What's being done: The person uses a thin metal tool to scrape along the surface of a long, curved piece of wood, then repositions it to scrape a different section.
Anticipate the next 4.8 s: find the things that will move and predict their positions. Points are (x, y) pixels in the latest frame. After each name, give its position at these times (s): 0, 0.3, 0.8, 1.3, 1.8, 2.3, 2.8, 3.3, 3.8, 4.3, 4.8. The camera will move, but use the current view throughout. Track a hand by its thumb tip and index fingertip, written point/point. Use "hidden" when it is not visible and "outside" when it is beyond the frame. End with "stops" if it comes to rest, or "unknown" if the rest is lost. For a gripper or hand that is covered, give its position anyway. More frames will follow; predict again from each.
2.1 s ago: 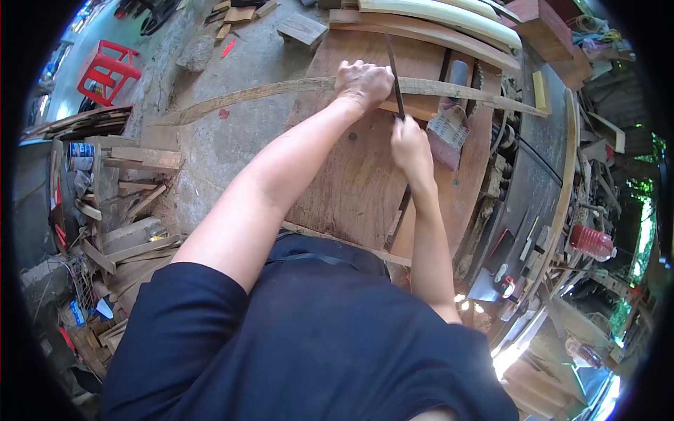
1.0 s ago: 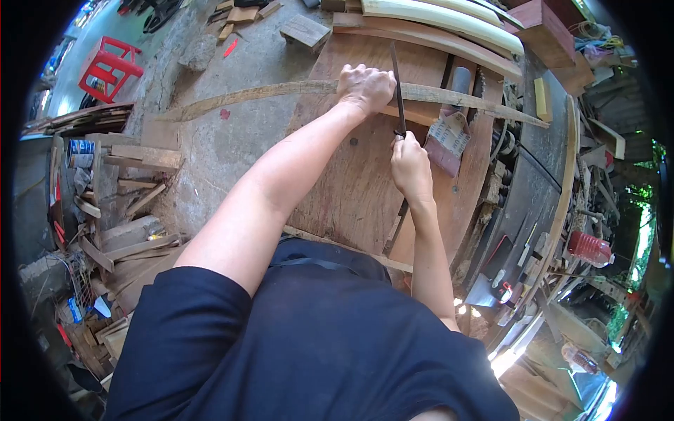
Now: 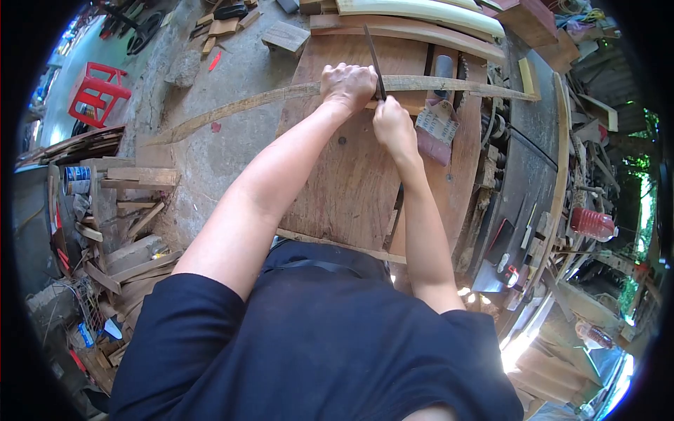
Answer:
thin dark metal file: (376, 67) (381, 84) (376, 70) (377, 66) (378, 76) (381, 87) (382, 88) (377, 72) (375, 63) (375, 65) (379, 78)
right hand: (383, 105)/(385, 112) (386, 127)/(387, 133) (384, 110)/(386, 116) (383, 104)/(385, 110) (384, 113)/(385, 119) (383, 127)/(385, 133) (384, 135)/(386, 140) (384, 110)/(386, 117) (380, 96)/(383, 104) (382, 100)/(384, 108) (384, 118)/(385, 124)

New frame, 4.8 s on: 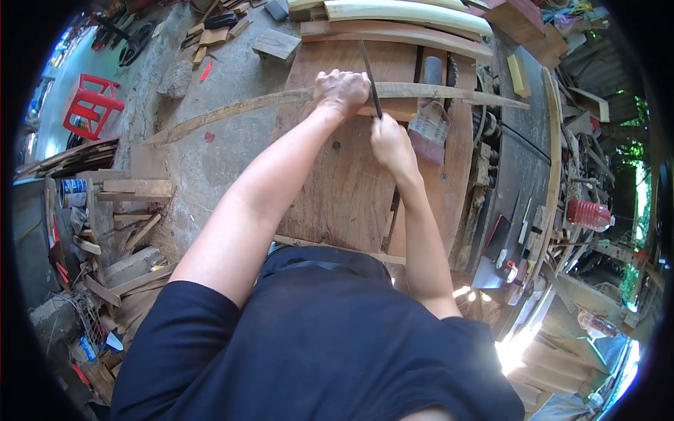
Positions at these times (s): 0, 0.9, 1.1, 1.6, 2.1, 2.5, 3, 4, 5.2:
right hand: (377, 121)/(378, 127) (383, 137)/(383, 142) (382, 122)/(384, 129) (385, 135)/(388, 143) (382, 131)/(388, 138) (379, 119)/(384, 128) (381, 135)/(387, 143) (382, 128)/(388, 135) (381, 136)/(387, 144)

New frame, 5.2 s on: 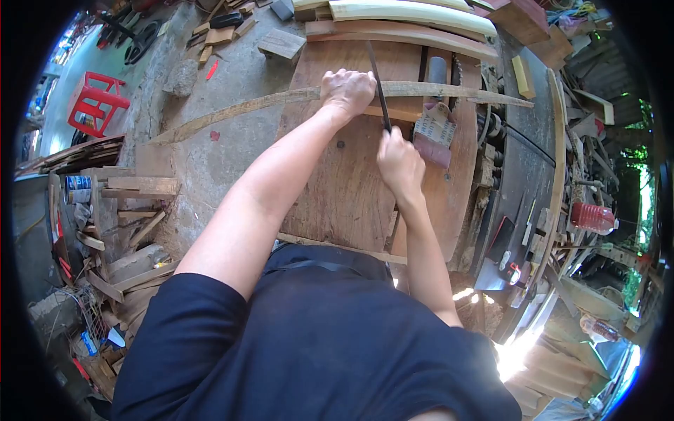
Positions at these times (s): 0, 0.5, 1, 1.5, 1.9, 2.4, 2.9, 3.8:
thin dark metal file: (379, 89) (376, 78) (375, 74) (377, 72) (381, 73) (381, 69) (381, 69) (384, 90)
right hand: (385, 135)/(391, 143) (385, 119)/(390, 127) (387, 118)/(392, 127) (385, 111)/(391, 120) (390, 111)/(394, 122) (385, 106)/(388, 116) (386, 107)/(389, 116) (389, 134)/(393, 145)

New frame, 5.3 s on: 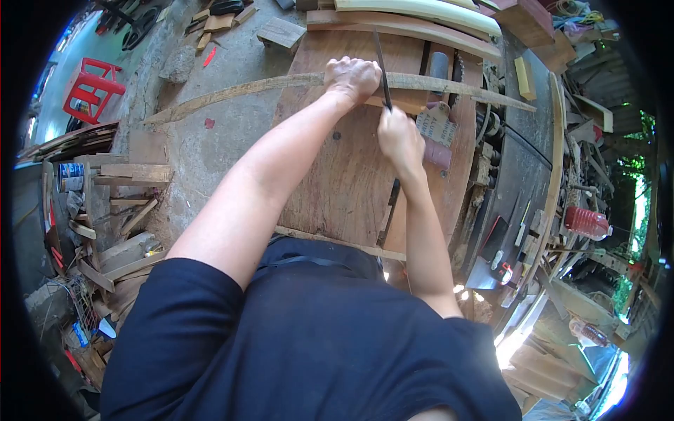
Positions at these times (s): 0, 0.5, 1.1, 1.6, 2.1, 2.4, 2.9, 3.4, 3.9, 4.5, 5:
right hand: (389, 111)/(390, 122) (386, 123)/(388, 133) (387, 101)/(389, 110) (389, 120)/(392, 131) (388, 112)/(390, 123) (386, 114)/(388, 125) (389, 115)/(390, 124) (388, 93)/(389, 104) (387, 96)/(389, 107) (392, 118)/(395, 129) (391, 103)/(393, 113)

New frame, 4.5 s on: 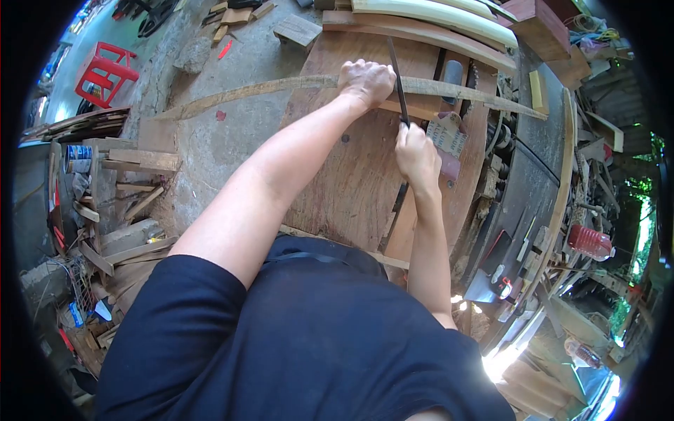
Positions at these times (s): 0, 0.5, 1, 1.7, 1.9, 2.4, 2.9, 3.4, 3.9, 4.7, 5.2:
thin dark metal file: (398, 83) (397, 70) (396, 63) (373, 65) (375, 79) (376, 85) (374, 80) (374, 79) (374, 64) (374, 63) (372, 55)
long curved wooden strip: (331, 81) (332, 80) (332, 79) (310, 79) (310, 80) (309, 82) (308, 81) (309, 76) stops
left hand: (390, 71)/(377, 83) (393, 70)/(379, 81) (392, 66)/(378, 79) (367, 63)/(353, 77) (368, 62)/(354, 77) (367, 63)/(353, 76) (367, 64)/(354, 77) (368, 62)/(356, 77) (369, 59)/(356, 73) stops
right hand: (402, 125)/(404, 136) (402, 109)/(403, 119) (401, 100)/(402, 113) (376, 104)/(378, 116) (379, 121)/(381, 131) (382, 126)/(383, 137) (381, 123)/(384, 136) (381, 118)/(387, 132) (380, 102)/(383, 115) (381, 99)/(383, 112) (378, 93)/(381, 106)

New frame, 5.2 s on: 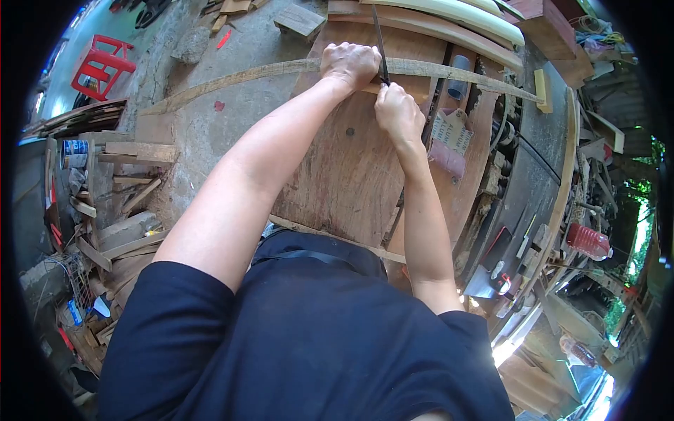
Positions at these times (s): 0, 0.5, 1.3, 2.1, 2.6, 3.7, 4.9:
thin dark metal file: (380, 47) (382, 59) (382, 56) (382, 51) (383, 61) (380, 46) (381, 45)

